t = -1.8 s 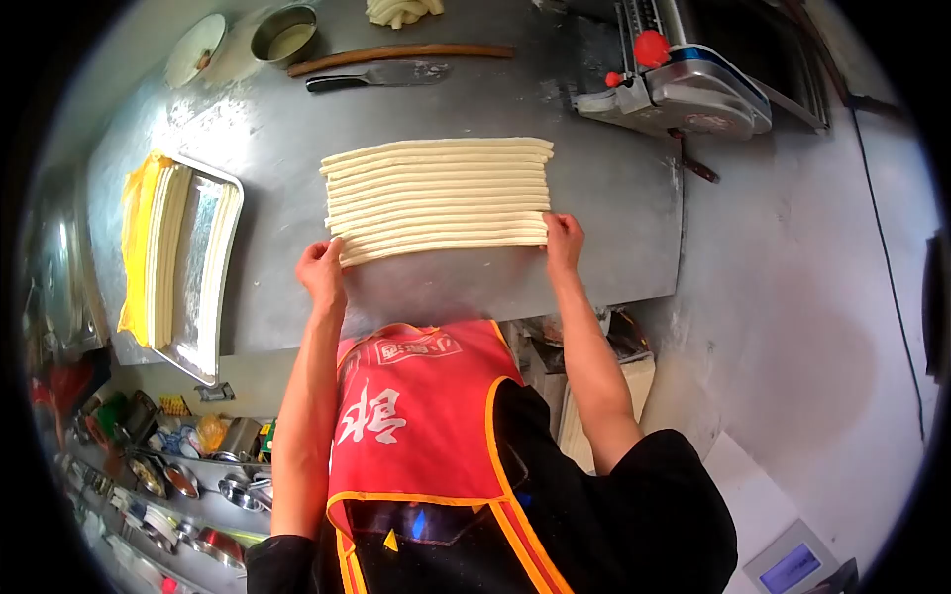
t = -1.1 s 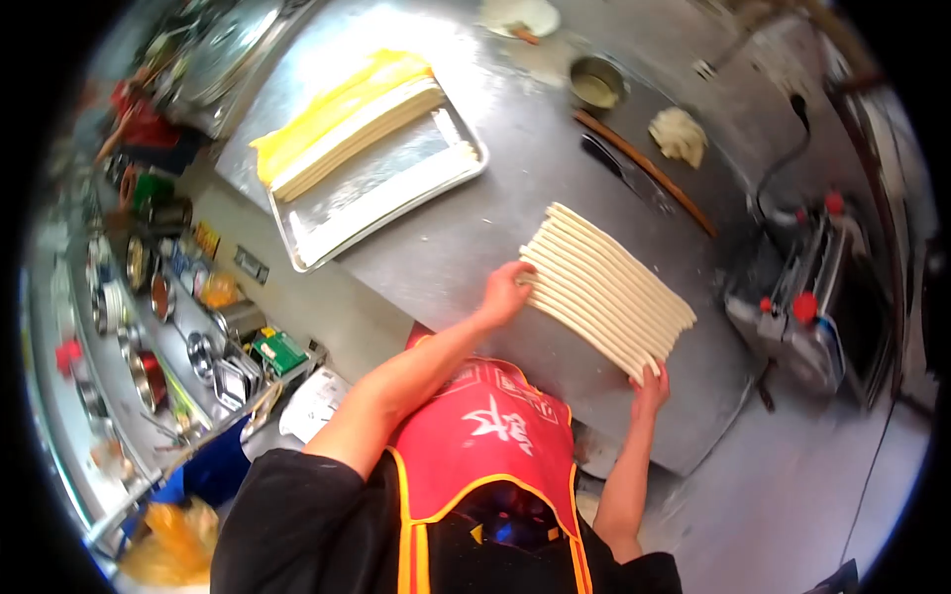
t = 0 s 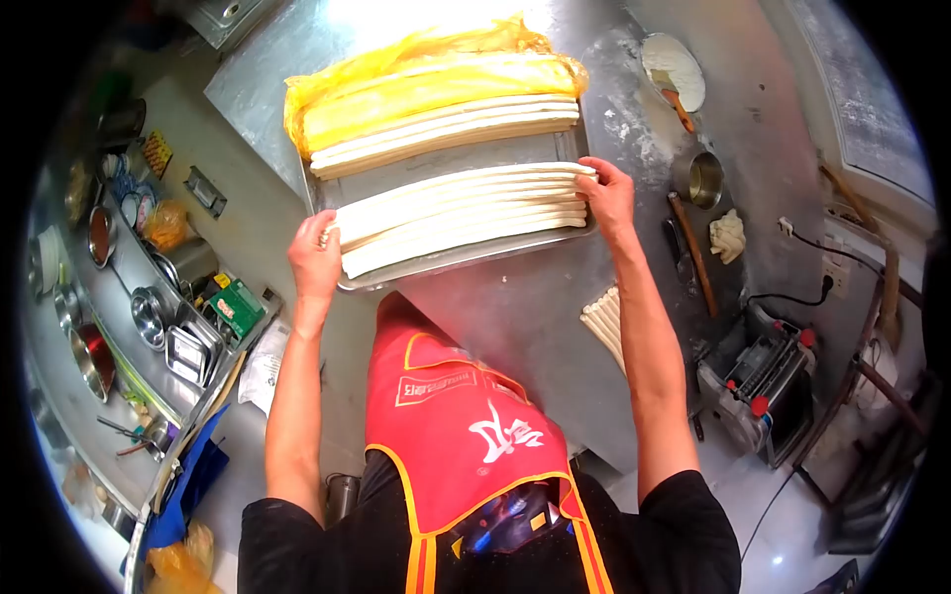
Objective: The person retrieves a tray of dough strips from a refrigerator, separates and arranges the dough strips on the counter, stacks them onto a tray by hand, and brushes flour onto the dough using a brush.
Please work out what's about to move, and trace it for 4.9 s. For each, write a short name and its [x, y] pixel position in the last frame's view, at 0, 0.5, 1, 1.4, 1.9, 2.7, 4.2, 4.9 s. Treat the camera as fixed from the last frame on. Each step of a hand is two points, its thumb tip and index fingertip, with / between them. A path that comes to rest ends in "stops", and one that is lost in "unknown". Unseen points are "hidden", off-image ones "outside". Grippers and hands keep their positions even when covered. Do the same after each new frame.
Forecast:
bunch of dough strips: [609, 339] [609, 339] [609, 339] [609, 339] [615, 348] [632, 367] [445, 175] [450, 166]
left hand: [332, 231]/[330, 216] [336, 231]/[337, 212] [387, 252]/[388, 251] [563, 334]/[565, 320] [586, 303]/[577, 297] [588, 333]/[596, 322] [334, 201]/[337, 184] [412, 260]/[422, 239]
right hand: [579, 177]/[580, 162] [575, 181]/[583, 162] [608, 257]/[614, 245] [622, 406]/[627, 403] [644, 386]/[643, 385] [672, 396]/[680, 388] [549, 155]/[560, 135] [609, 320]/[609, 311]

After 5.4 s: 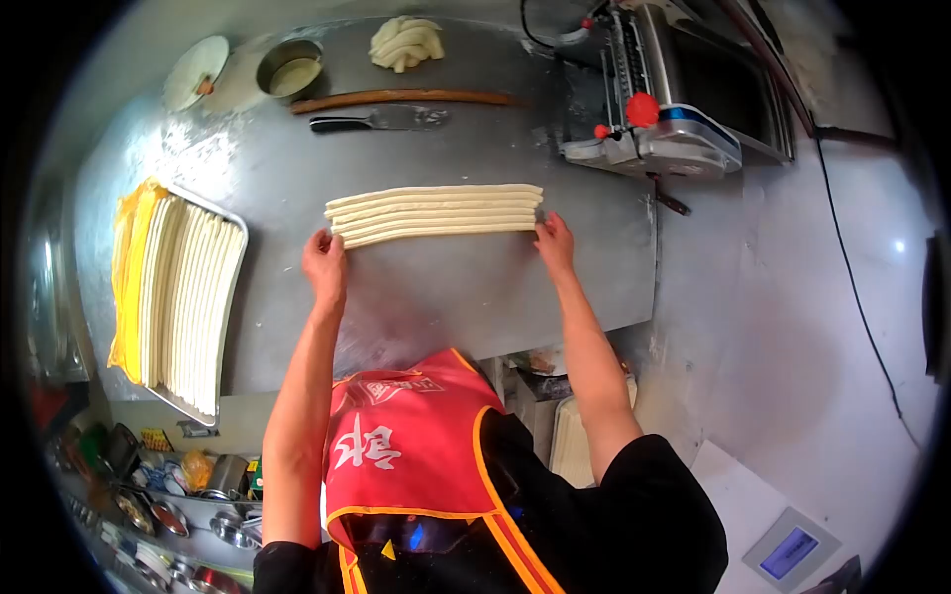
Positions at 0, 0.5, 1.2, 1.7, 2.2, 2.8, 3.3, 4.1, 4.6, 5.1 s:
pastry brush with orange handle: [204, 88] [204, 88] [204, 87] [205, 59] [209, 71] [120, 211] [122, 326] [149, 368] [152, 344] [168, 364]
left hand: [336, 239]/[328, 233] [320, 268]/[311, 257] [253, 401]/[249, 394] [253, 442]/[250, 438] [262, 454]/[259, 449] [73, 389]/[69, 370] [60, 400]/[65, 392] [78, 416]/[77, 412] [70, 432]/[64, 383] [87, 425]/[75, 371]
right hand: [537, 225]/[545, 213] [509, 193]/[514, 185] [194, 99]/[204, 87] [216, 49]/[213, 57] [210, 66]/[210, 72] [98, 213]/[95, 225] [100, 340]/[101, 324] [151, 395]/[149, 376] [168, 384]/[163, 362] [187, 397]/[178, 381]

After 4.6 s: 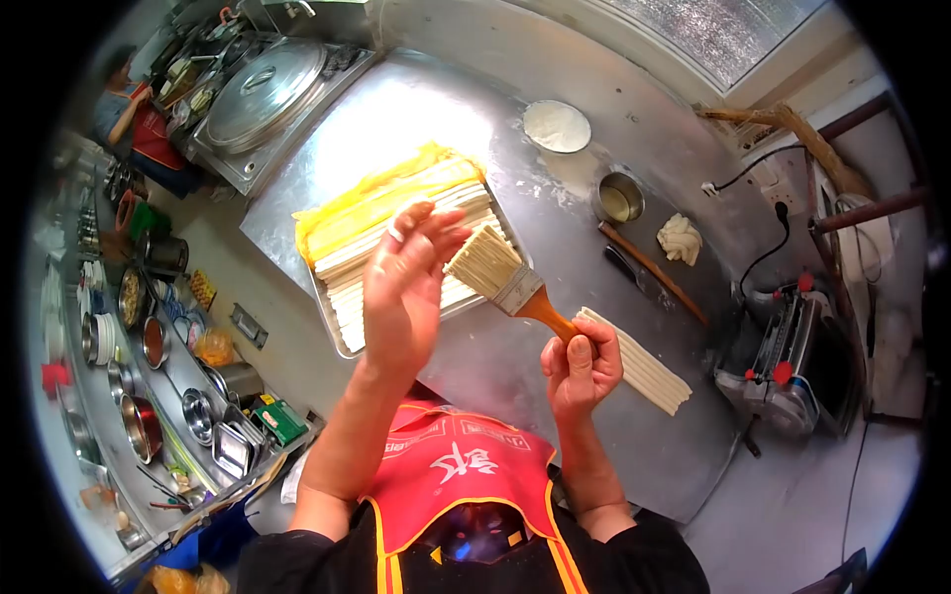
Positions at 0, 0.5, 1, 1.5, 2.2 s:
pastry brush with orange handle: [523, 293] [516, 316] [496, 330] [574, 294] [624, 209]
left hand: [415, 238]/[433, 204] [501, 278]/[503, 233] [445, 258]/[469, 251] [389, 251]/[394, 197] [332, 313]/[329, 280]
right hand: [582, 340]/[577, 324] [578, 358]/[567, 342] [559, 373]/[553, 360] [619, 330]/[610, 319] [643, 210]/[641, 214]

